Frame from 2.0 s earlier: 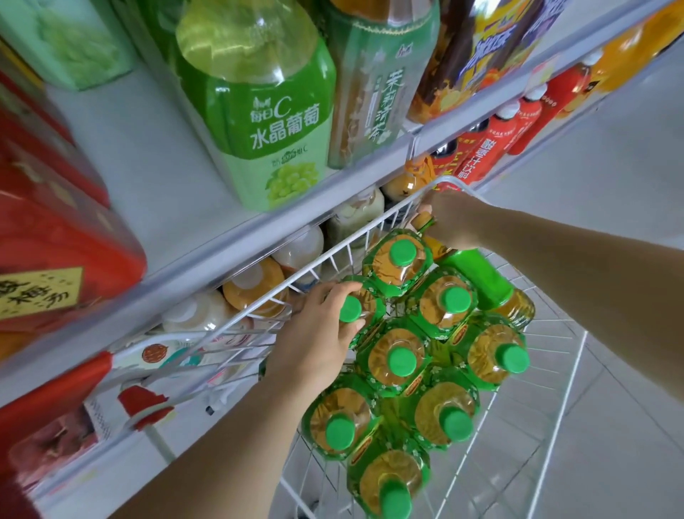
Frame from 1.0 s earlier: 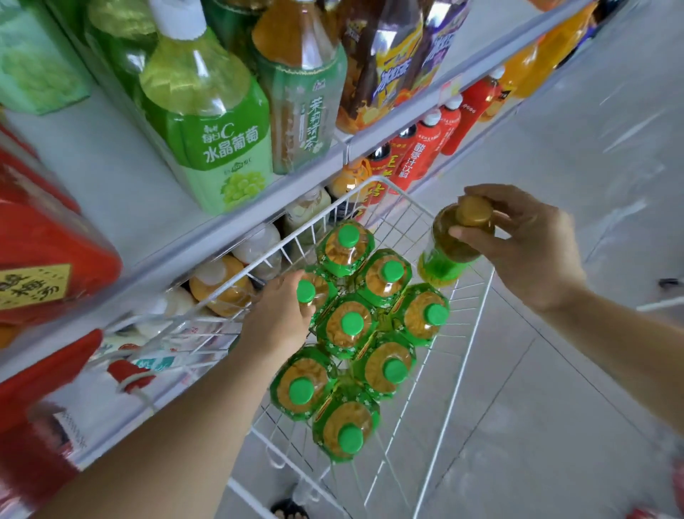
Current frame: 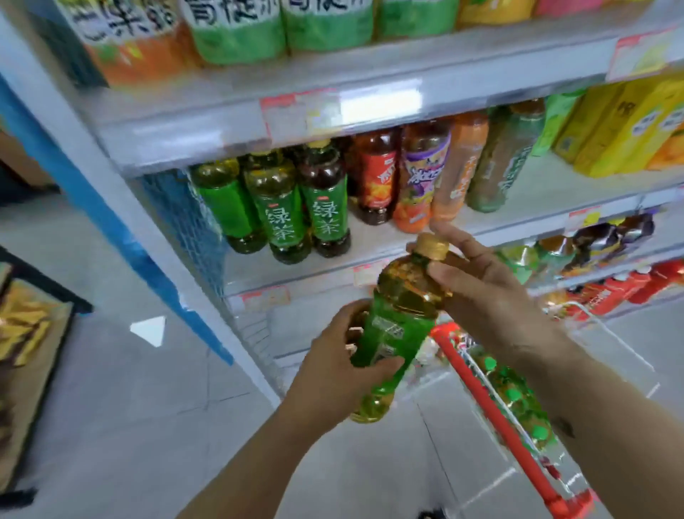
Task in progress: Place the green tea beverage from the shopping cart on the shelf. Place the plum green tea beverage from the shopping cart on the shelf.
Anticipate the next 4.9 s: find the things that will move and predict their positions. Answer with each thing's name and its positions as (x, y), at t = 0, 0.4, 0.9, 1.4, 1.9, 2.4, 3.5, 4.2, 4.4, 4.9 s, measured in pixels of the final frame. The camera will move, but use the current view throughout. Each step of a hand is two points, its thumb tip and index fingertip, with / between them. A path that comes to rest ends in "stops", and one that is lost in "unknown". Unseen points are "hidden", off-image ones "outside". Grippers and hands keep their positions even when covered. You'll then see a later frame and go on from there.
green tea bottle with yellow cap: (398, 326) (327, 283) (298, 265) (267, 224) (260, 221) stops
white wire shopping cart with red handle: (540, 396) (540, 396) (540, 396) (540, 396) (540, 396) (533, 390) (609, 491) (593, 485) (572, 483) (556, 464)
plum green tea bottle with green cap: (543, 335) (543, 335) (543, 335) (543, 335) (543, 335) (543, 335) (543, 335) (519, 410) (502, 416) (505, 406)
left hand: (406, 357)/(385, 304) (284, 357)/(244, 294) (273, 309)/(231, 263) (271, 237)/(217, 210) (297, 325)/(282, 287) (438, 383)/(449, 365) (526, 428)/(544, 413) (524, 416)/(510, 391) (505, 427)/(490, 402) (496, 432)/(495, 385)
right hand: (440, 272)/(419, 228) (241, 338)/(264, 271) (311, 287)/(306, 238) (373, 273)/(370, 255) (389, 333)/(387, 298) (505, 450)/(509, 421) (580, 494)/(590, 474) (523, 407)/(527, 398) (506, 416)/(507, 404) (505, 404)/(510, 396)

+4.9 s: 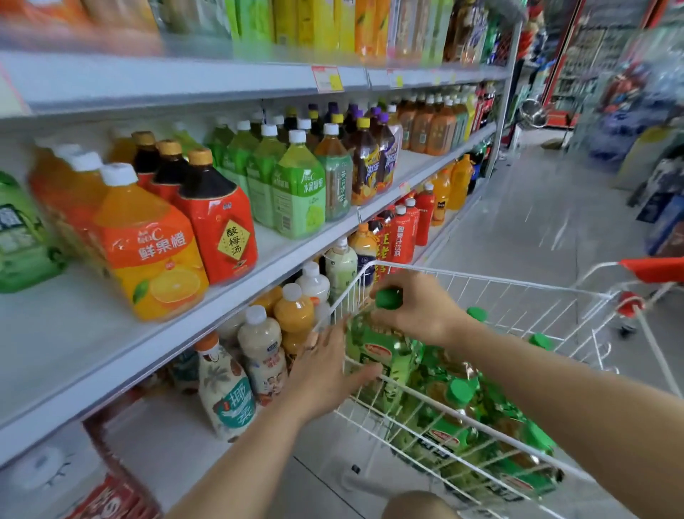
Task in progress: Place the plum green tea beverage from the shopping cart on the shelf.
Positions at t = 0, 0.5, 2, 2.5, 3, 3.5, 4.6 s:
plum green tea bottle with green cap: (383, 348) (234, 254) (3, 240) outside stops
plum green tea bottle with green cap: hidden hidden hidden hidden (394, 351) (395, 331) (20, 284)
left hand: (386, 364)/(354, 313) (275, 292)/(209, 203) (38, 235)/outside (180, 269)/(192, 258) (358, 322)/(367, 313) (375, 327)/(362, 288) (12, 258)/outside
right hand: (372, 313)/(373, 300) (213, 179)/(210, 139) (117, 258)/(93, 197) (230, 251)/(216, 228) (386, 333)/(390, 317) (380, 295)/(388, 290) (112, 251)/(97, 193)

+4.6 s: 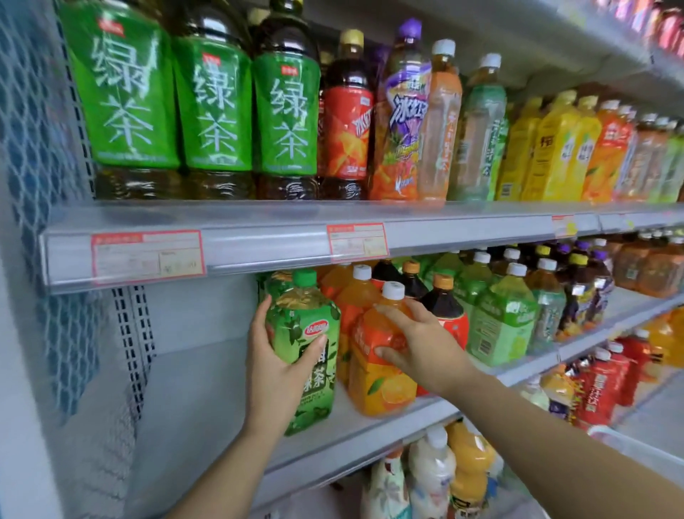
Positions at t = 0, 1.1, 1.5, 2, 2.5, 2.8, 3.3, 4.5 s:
plum green tea bottle with green cap: (303, 353) (303, 333) stops
plum green tea bottle with green cap: hidden outside outside outside (538, 451) (371, 438) (313, 358) (317, 366)
left hand: (322, 340)/(275, 294) (507, 415)/(519, 403) (582, 494)/(603, 495) (600, 508)/(618, 493) (588, 474)/(523, 344) (396, 462)/(350, 352) (340, 351)/(281, 305) (587, 495)/(587, 479)
right hand: (374, 349)/(374, 300) (595, 432)/(580, 420) (652, 514)/(661, 492) (643, 460)/(674, 464) (525, 350)/(554, 344) (358, 364)/(373, 346) (363, 349)/(367, 302) outside

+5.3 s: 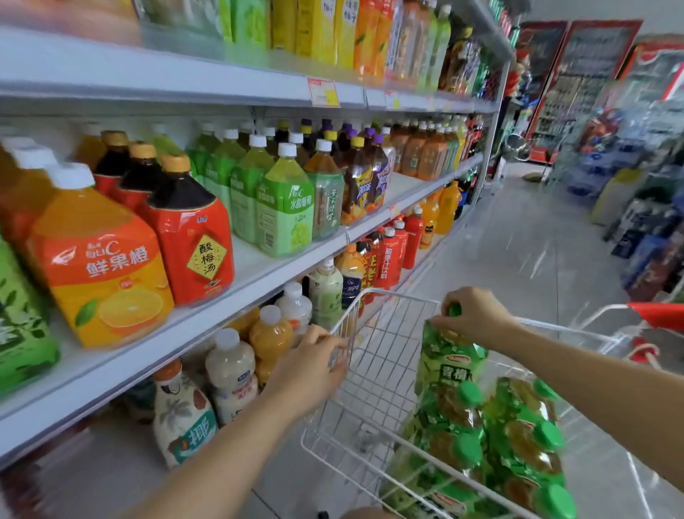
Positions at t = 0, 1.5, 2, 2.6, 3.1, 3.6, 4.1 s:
plum green tea bottle with green cap: (449, 355) outside outside outside stops
plum green tea bottle with green cap: (451, 408) hidden hidden hidden (450, 404) (445, 409) (326, 292)
left hand: (351, 354)/(350, 335) outside outside (119, 298)/(140, 276) (367, 363)/(379, 355) (365, 366)/(379, 366) (324, 303)/(299, 236)
right hand: (427, 318)/(445, 321) outside outside (206, 309)/(200, 294) (448, 409)/(441, 368) (435, 391)/(444, 388) (337, 221)/(334, 217)

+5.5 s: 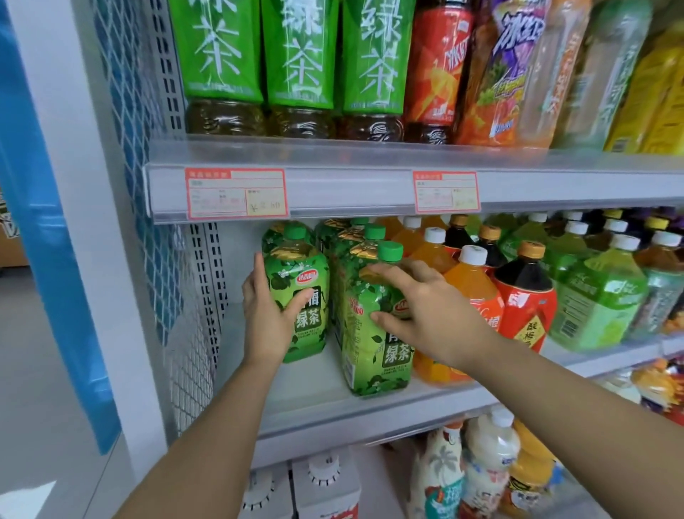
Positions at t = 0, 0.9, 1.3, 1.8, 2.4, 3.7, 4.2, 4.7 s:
plum green tea bottle with green cap: (297, 294) (301, 263) stops
plum green tea bottle with green cap: outside outside outside outside outside (309, 305) (301, 253) (301, 253)
left hand: (311, 286)/(255, 247) (546, 390)/(562, 380) outside outside outside (328, 295)/(268, 254) (462, 376)/(480, 358) outside
right hand: (369, 312)/(365, 260) (601, 422)/(583, 415) outside outside outside (376, 327)/(371, 262) (494, 363)/(479, 332) outside

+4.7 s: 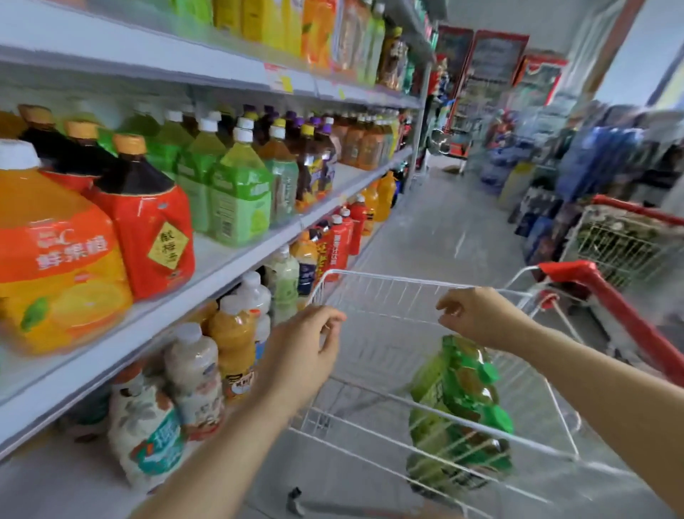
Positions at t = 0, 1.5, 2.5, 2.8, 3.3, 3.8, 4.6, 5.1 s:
plum green tea bottle with green cap: (454, 358) (137, 276) hidden hidden hidden hidden hidden hidden
plum green tea bottle with green cap: (465, 391) (465, 391) (465, 391) (465, 391) (465, 391) (465, 391) (440, 318) (84, 386)
left hand: (335, 325)/(344, 318) (227, 322)/(107, 227) unknown
right hand: (438, 320)/(434, 311) (157, 218)/(159, 211) outside outside (272, 297)/(260, 292) (464, 370)/(458, 342) (436, 277)/(435, 274) (105, 262)/(105, 256)

